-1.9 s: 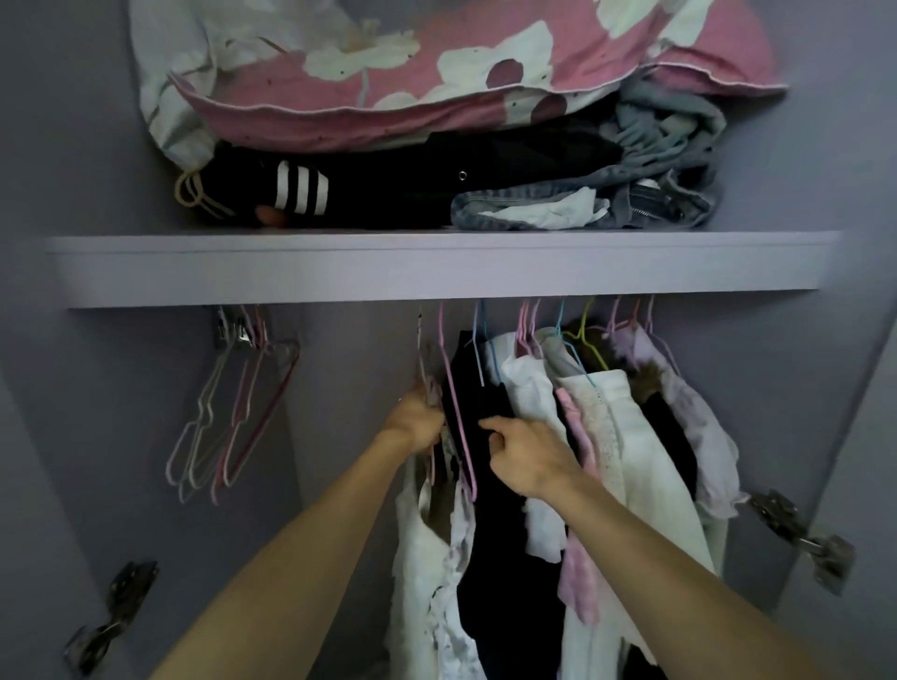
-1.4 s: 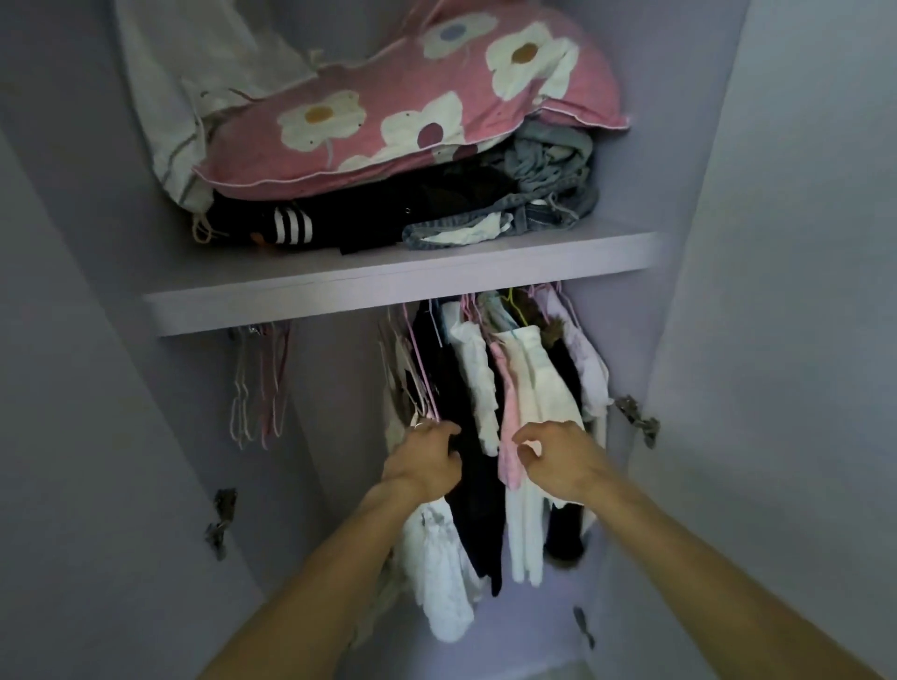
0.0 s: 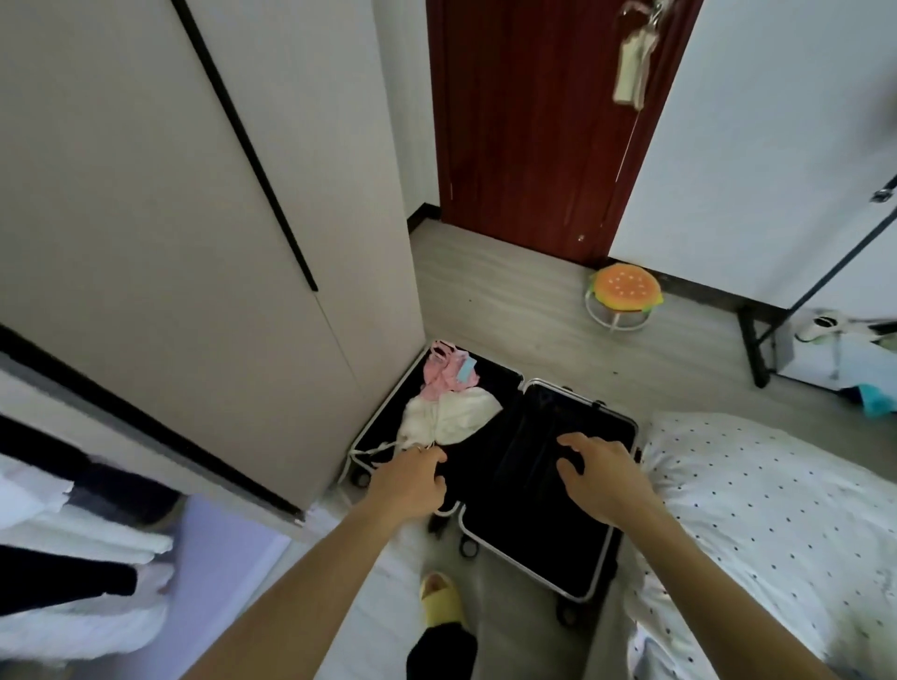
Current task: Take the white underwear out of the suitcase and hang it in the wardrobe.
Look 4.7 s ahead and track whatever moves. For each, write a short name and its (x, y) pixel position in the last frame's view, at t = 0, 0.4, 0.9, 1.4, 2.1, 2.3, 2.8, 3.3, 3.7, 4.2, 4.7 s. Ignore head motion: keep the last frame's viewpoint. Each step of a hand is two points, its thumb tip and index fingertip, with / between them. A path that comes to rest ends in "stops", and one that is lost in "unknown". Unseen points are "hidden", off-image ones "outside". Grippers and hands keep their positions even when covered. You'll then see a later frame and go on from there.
white halter underwear: (460, 414) (460, 414) (460, 414) (459, 412) (455, 377) (462, 349) (483, 403) outside outside outside outside
left hand: (442, 475)/(446, 459) (430, 410)/(430, 403) (437, 432)/(435, 422) (449, 452)/(447, 428) (449, 359)/(453, 359) (456, 338)/(460, 329) (476, 377)/(452, 366) outside outside outside unknown
right hand: (559, 455)/(557, 433) (520, 381)/(522, 369) (481, 413)/(483, 406) (482, 442)/(485, 446) (479, 390)/(491, 375) (470, 368)/(488, 345) (483, 366)/(484, 358) (292, 657)/(295, 602) outside outside outside

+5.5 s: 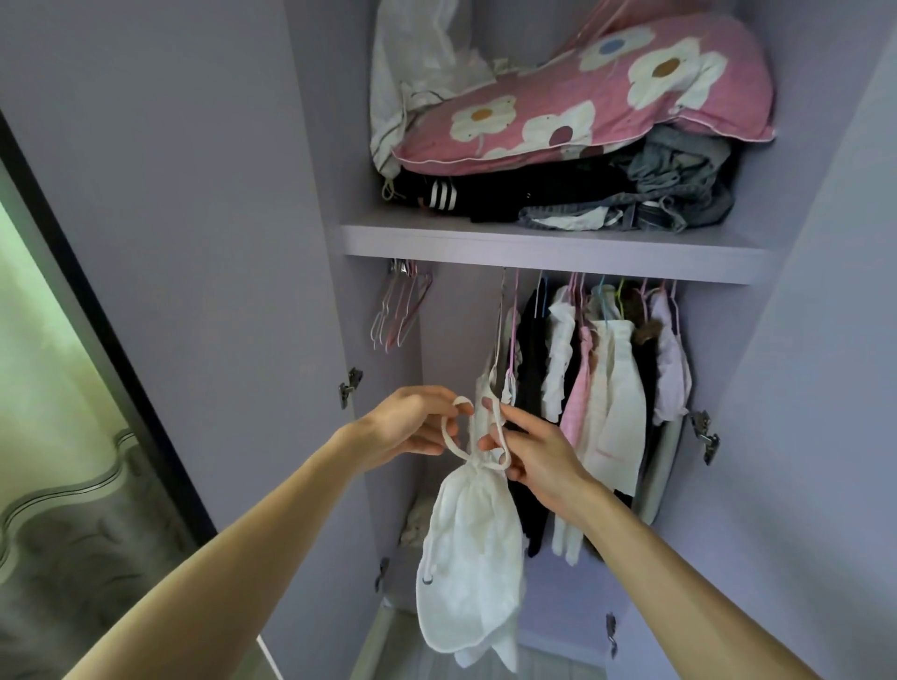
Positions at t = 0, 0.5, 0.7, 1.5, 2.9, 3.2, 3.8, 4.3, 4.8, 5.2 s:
white halter underwear: (471, 558) (474, 562) (489, 557) (465, 548) (335, 463) (349, 477) (422, 515) (433, 461) (468, 542) (412, 479)
white wire hanger: hidden hidden hidden hidden (436, 296) (429, 328) (437, 417) (505, 426) (466, 431) (434, 365)
left hand: (455, 412)/(472, 417) (478, 479)/(479, 474) (517, 491)/(505, 485) (437, 416)/(446, 424) (324, 349)/(326, 334) (339, 365)/(344, 379) (382, 375)/(400, 368) (434, 379)/(466, 374) (454, 348)/(451, 349) (375, 350)/(385, 320)
right hand: (491, 427)/(476, 405) (503, 446)/(504, 454) (511, 448)/(524, 440) (469, 427)/(470, 422) (444, 301)/(441, 318) (470, 367)/(479, 391) (526, 464)/(561, 487) (565, 468)/(607, 492) (538, 454)/(580, 478) (479, 387)/(491, 415)

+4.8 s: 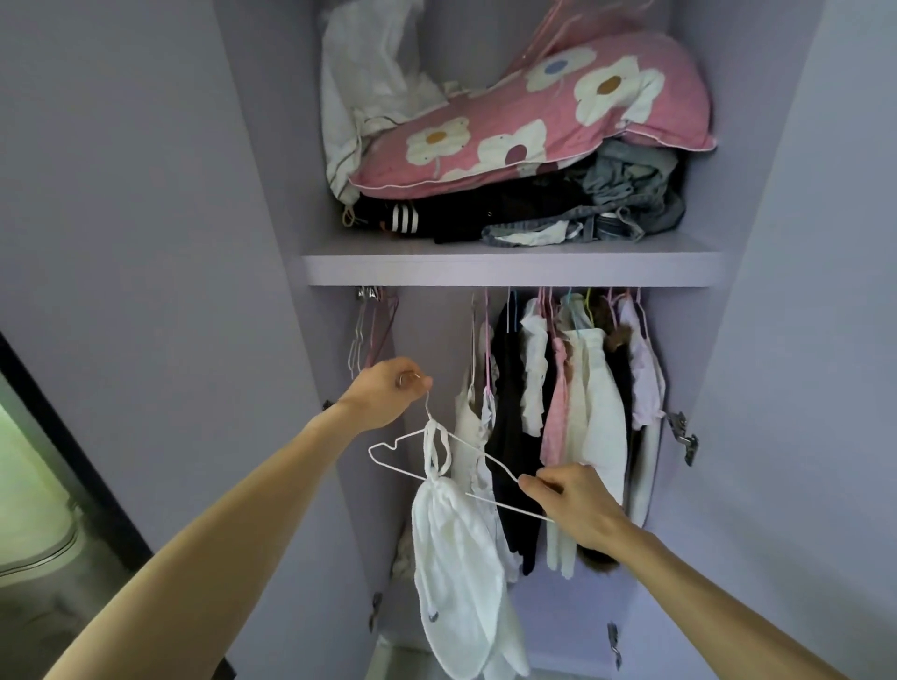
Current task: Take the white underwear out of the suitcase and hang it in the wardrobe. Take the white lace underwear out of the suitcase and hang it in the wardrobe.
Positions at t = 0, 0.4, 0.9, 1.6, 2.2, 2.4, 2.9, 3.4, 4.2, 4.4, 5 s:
white halter underwear: (460, 575) (398, 513) (421, 399) (442, 393) stops
white wire hanger: (446, 465) (417, 402) (420, 340) (440, 320) (438, 332) stops
left hand: (427, 376)/(424, 378) (346, 385)/(354, 352) (311, 366)/(307, 332) (307, 371)/(307, 334) (380, 377)/(394, 353) (454, 415)/(471, 390) outside outside outside outside outside
right hand: (522, 480)/(566, 501) (456, 413)/(470, 442) (435, 355)/(429, 375) (438, 339)/(446, 349) (450, 377)/(459, 375) (504, 446)/(504, 429) outside outside outside outside outside

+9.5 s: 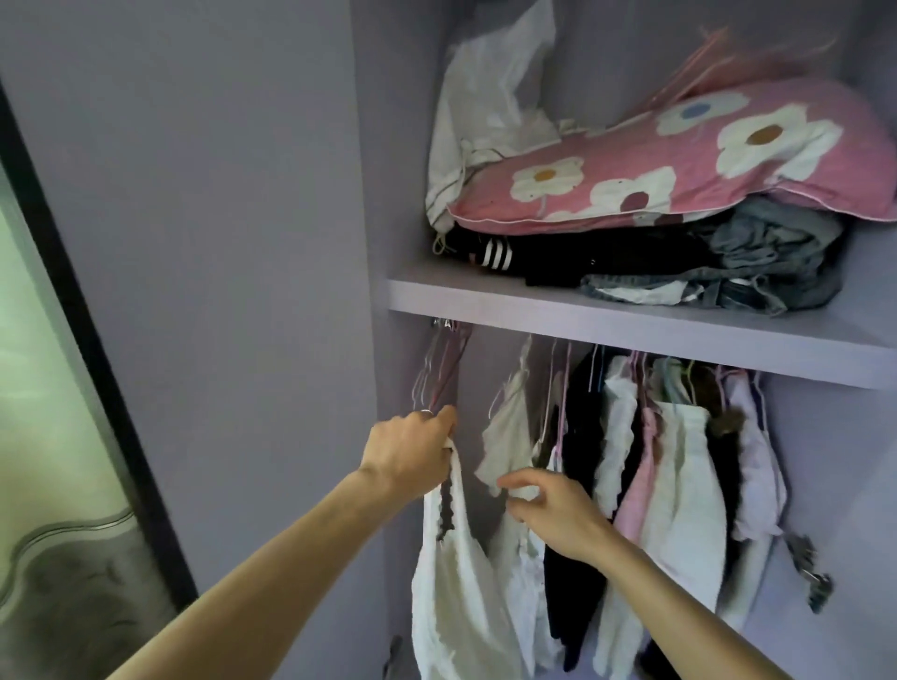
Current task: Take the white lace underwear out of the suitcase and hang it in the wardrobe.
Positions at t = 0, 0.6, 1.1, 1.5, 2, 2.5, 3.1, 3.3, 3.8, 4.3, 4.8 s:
white lace underwear: (458, 596) (361, 475) (350, 493) (348, 495) (358, 545) (523, 623) outside outside outside outside outside
coral pink hanger: (450, 365) (450, 365) (450, 359) (472, 366) (490, 475) (570, 560) (651, 676) (654, 678) (648, 577) outside outside
left hand: (436, 440)/(448, 422) (360, 389)/(368, 345) (360, 393)/(367, 348) (354, 405)/(351, 385) (413, 434)/(435, 424) (541, 481)/(533, 508) (640, 588)/(592, 593) (632, 597)/(628, 613) (571, 581)/(585, 560) (589, 585)/(581, 585) (594, 576)/(588, 581)
right hand: (510, 500)/(494, 482) (430, 394)/(431, 409) (447, 382)/(450, 391) (471, 373)/(468, 396) (537, 515)/(564, 559) (623, 627)/outside (630, 607)/(628, 617) (626, 605)/(623, 617) (623, 615)/(612, 627) (597, 610)/(596, 637) (600, 595)/(602, 622)

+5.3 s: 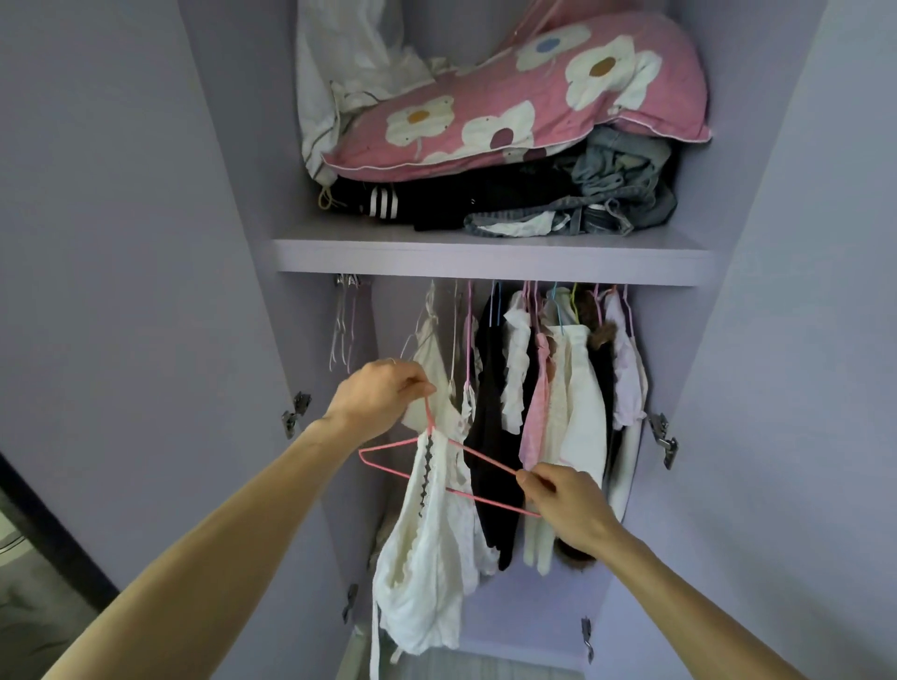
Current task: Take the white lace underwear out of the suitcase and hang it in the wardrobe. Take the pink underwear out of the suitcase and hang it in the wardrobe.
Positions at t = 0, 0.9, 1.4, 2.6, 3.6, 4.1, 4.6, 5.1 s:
white lace underwear: (418, 568) (343, 428) (369, 394) (348, 367) hidden hidden hidden hidden
coral pink hanger: (448, 465) (368, 363) (379, 314) (355, 323) hidden hidden hidden hidden
left hand: (430, 378)/(424, 387) (283, 371)/(280, 330) (277, 368)/(280, 331) (297, 388)/(311, 369) outside outside outside outside
right hand: (520, 472)/(538, 504) (383, 391)/(374, 394) (378, 327)/(383, 326) (398, 382)/(399, 370) outside outside outside outside

